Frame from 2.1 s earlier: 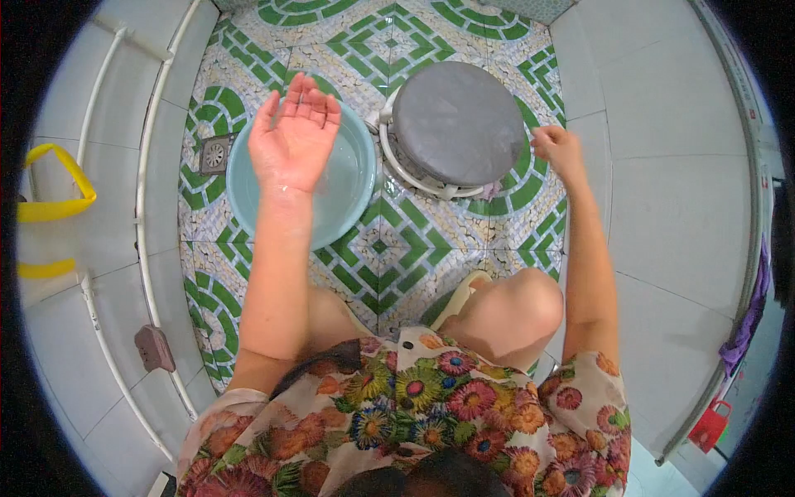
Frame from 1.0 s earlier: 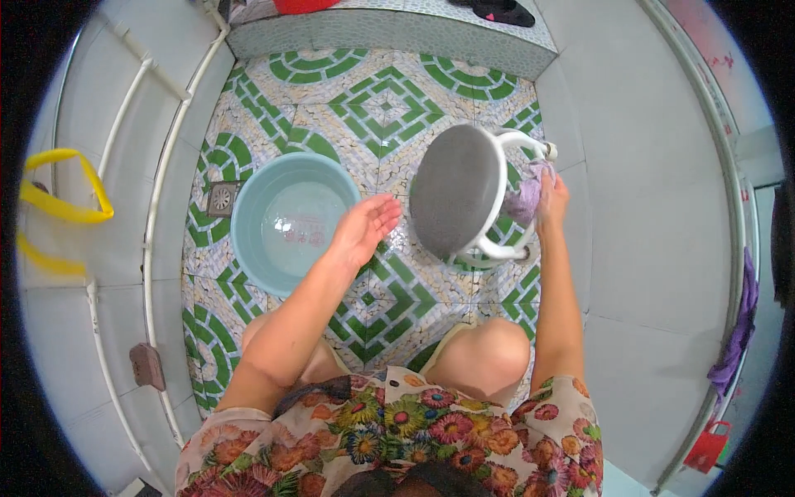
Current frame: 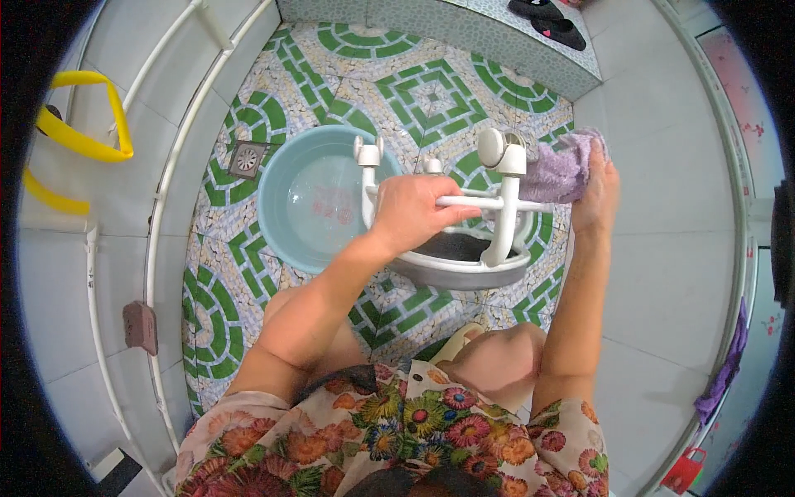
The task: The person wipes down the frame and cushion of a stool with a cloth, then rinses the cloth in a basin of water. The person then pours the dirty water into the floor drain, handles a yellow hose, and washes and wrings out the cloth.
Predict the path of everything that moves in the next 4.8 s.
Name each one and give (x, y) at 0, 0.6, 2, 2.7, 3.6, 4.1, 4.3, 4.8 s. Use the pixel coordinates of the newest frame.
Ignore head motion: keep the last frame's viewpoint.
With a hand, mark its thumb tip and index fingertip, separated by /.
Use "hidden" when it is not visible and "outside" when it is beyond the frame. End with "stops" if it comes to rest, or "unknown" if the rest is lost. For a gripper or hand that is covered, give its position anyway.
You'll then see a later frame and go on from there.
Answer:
round gray rolling stool with white frame: (452, 226) (453, 234) (479, 241) (468, 217) (459, 247) (475, 228) (467, 227) (475, 214)
light purple cleaning cloth: (558, 170) (539, 150) (539, 191) (505, 167) (481, 168) (529, 158) (491, 185) (502, 187)
left hand: (472, 214)/(457, 205) (487, 225)/(465, 214) (507, 215)/(491, 194) (452, 168)/(449, 167) (474, 200)/(473, 199) (465, 184)/(460, 185) (463, 179)/(459, 180) (449, 161)/(449, 168)
right hand: (597, 144)/(577, 139) (542, 151)/(542, 153) (546, 191)/(543, 183) (522, 171)/(522, 157) (486, 174)/(483, 162) (550, 166)/(551, 149) (495, 195)/(490, 184) (511, 190)/(505, 173)

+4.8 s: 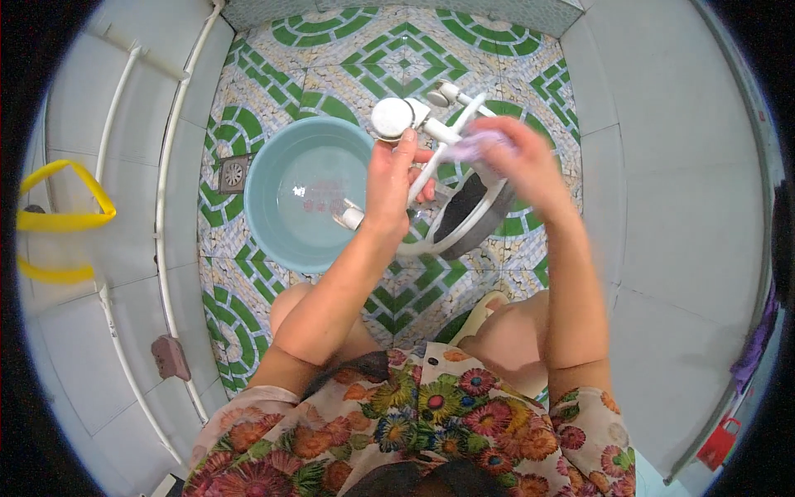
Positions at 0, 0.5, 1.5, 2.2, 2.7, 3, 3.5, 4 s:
round gray rolling stool with white frame: (450, 186) (451, 183) (448, 199) (463, 191) (468, 184) (467, 182) (477, 181) (477, 173)
light purple cleaning cloth: (479, 147) (539, 121) (508, 169) (512, 153) (539, 159) (521, 171) (525, 177) (474, 217)
left hand: (408, 132)/(415, 139) (410, 135)/(423, 138) (446, 158)/(450, 162) (448, 197)/(445, 193) (458, 177)/(456, 176) (470, 171)/(465, 169) (478, 171)/(471, 168) (475, 166)/(469, 163)
right hand: (490, 149)/(480, 130) (561, 131)/(558, 110) (521, 156)/(513, 150) (510, 161)/(519, 145) (549, 135)/(536, 150) (511, 196)/(511, 186) (527, 183)/(531, 177) (495, 213)/(492, 206)

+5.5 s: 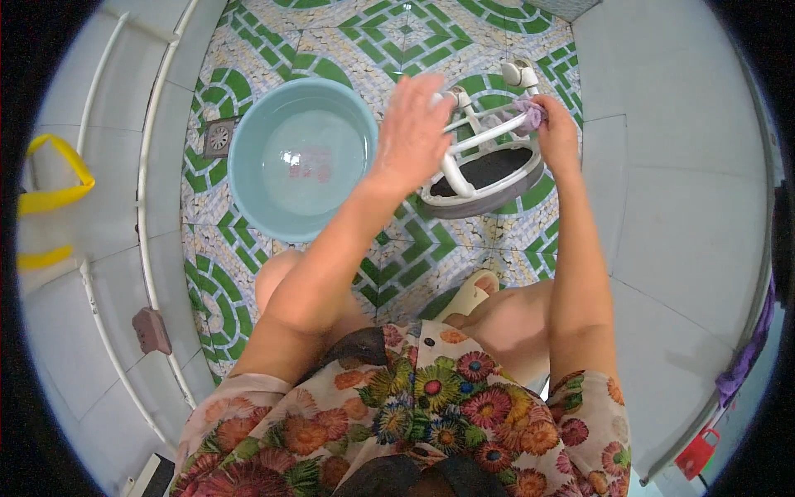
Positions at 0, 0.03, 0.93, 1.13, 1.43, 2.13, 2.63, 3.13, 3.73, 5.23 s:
round gray rolling stool with white frame: (479, 152) (476, 151) (468, 152) (474, 145) (473, 150) (475, 145) (480, 151) (484, 146) (461, 156) (463, 155)
light purple cleaning cloth: (529, 117) (525, 115) (475, 136) (512, 121) (478, 120) (484, 167) (485, 139) (530, 140) (476, 185) (495, 116)
left hand: (448, 131)/(453, 96) (440, 128)/(438, 91) (446, 161)/(437, 142) (445, 157)/(442, 151) (461, 151)/(458, 144) (454, 152)/(450, 145) (471, 161)/(463, 151) (478, 153)/(472, 150) (480, 140)/(485, 120) (444, 169)/(450, 155)
right hand: (542, 118)/(535, 100) (541, 118)/(533, 99) (492, 137)/(478, 121) (533, 116)/(520, 98) (500, 129)/(492, 107) (499, 168)/(490, 159) (500, 157)/(491, 142) (541, 157)/(533, 141) (483, 198)/(473, 191) (510, 133)/(497, 114)

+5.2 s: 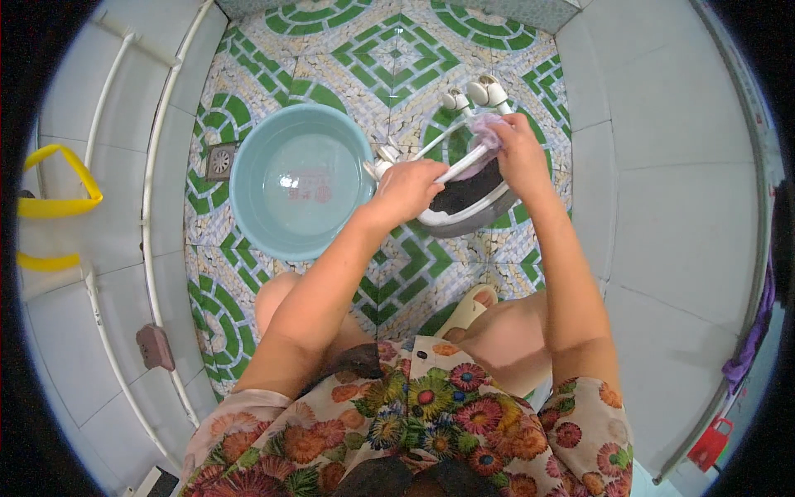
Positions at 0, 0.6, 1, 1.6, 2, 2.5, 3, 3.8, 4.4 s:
round gray rolling stool with white frame: (457, 171) (470, 161) (476, 159) (479, 162) (470, 165) (468, 164) (471, 158) (473, 166) (481, 164)
light purple cleaning cloth: (486, 133) (490, 140) (502, 132) (504, 135) (508, 135) (494, 136) (482, 154) (519, 147) (521, 125)
left hand: (440, 186)/(444, 172) (430, 154)/(431, 130) (442, 180)/(440, 168) (456, 189)/(449, 183) (466, 187)/(465, 177) (469, 182)/(477, 166) (471, 172)/(471, 162) (474, 174)/(476, 159) (428, 186)/(424, 167)
right hand: (500, 149)/(488, 131) (501, 153)/(494, 138) (514, 148)/(506, 127) (511, 152)/(502, 136) (515, 154)/(510, 129) (511, 155)/(504, 140) (498, 168)/(490, 156) (525, 152)/(520, 134) (530, 134)/(526, 118)

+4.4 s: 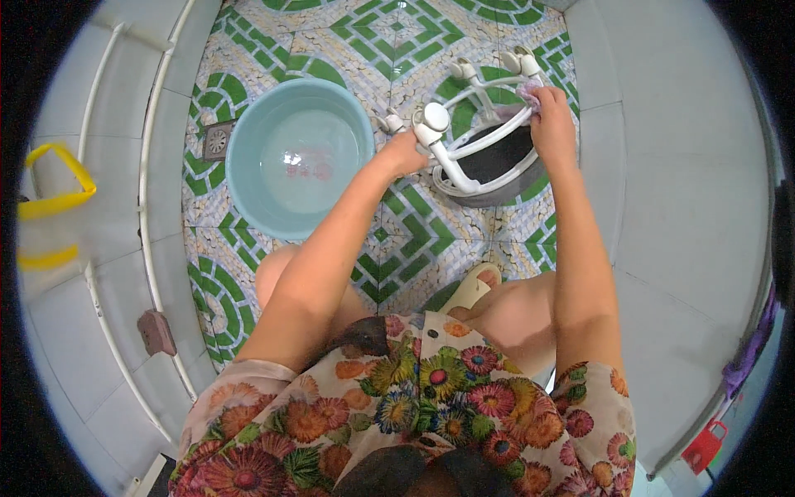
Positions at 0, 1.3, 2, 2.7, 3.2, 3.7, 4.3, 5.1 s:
round gray rolling stool with white frame: (483, 139) (482, 123) (474, 127) (471, 107) (484, 124) (478, 131) stops
light purple cleaning cloth: (527, 99) (489, 120) (479, 138) (597, 109) (602, 115) (595, 109) (381, 107) (316, 133)
left hand: (427, 161)/(423, 142) (458, 140)/(453, 132) (467, 165)/(464, 154) (407, 95)/(421, 117) (409, 129)/(421, 138) (397, 138)/(418, 142) (369, 84)/(399, 78) (283, 131)/(284, 125)
right hand: (536, 109)/(532, 92) (497, 139)/(486, 117) (491, 147)/(480, 133) (639, 119)/(623, 82) (645, 126)/(634, 94) (643, 117)/(627, 84) (366, 115)/(379, 108) (351, 115)/(349, 115)

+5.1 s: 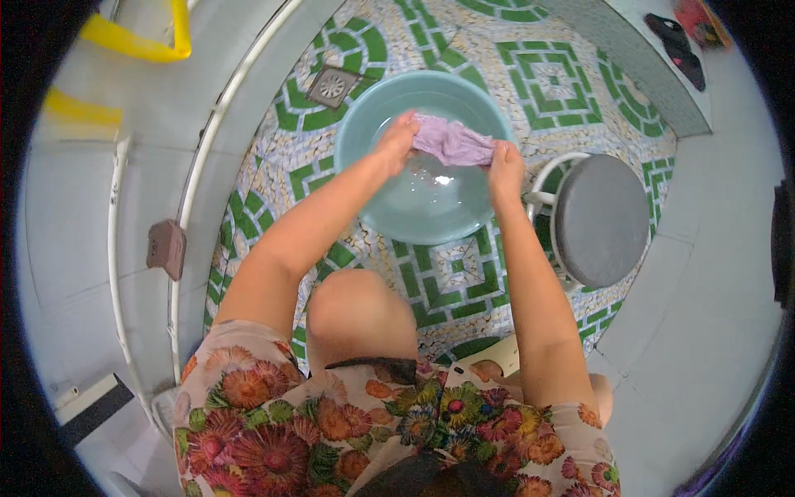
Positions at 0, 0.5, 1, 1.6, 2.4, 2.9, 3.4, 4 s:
light purple cleaning cloth: (452, 142) (419, 162) (413, 155) (412, 157) (393, 173) (412, 169) stops
left hand: (423, 122)/(422, 115) (409, 192)/(419, 172) (416, 152)/(419, 158) (395, 151)/(406, 159) (385, 151)/(412, 159) (406, 150)/(419, 161) (416, 151)/(430, 157) (395, 151)/(400, 163)
right hand: (494, 145)/(489, 143) (442, 167)/(442, 157) (412, 168)/(416, 158) (437, 160)/(444, 150) (365, 174)/(372, 172) (420, 174)/(424, 169) (407, 164)/(414, 169) (415, 173)/(421, 167)

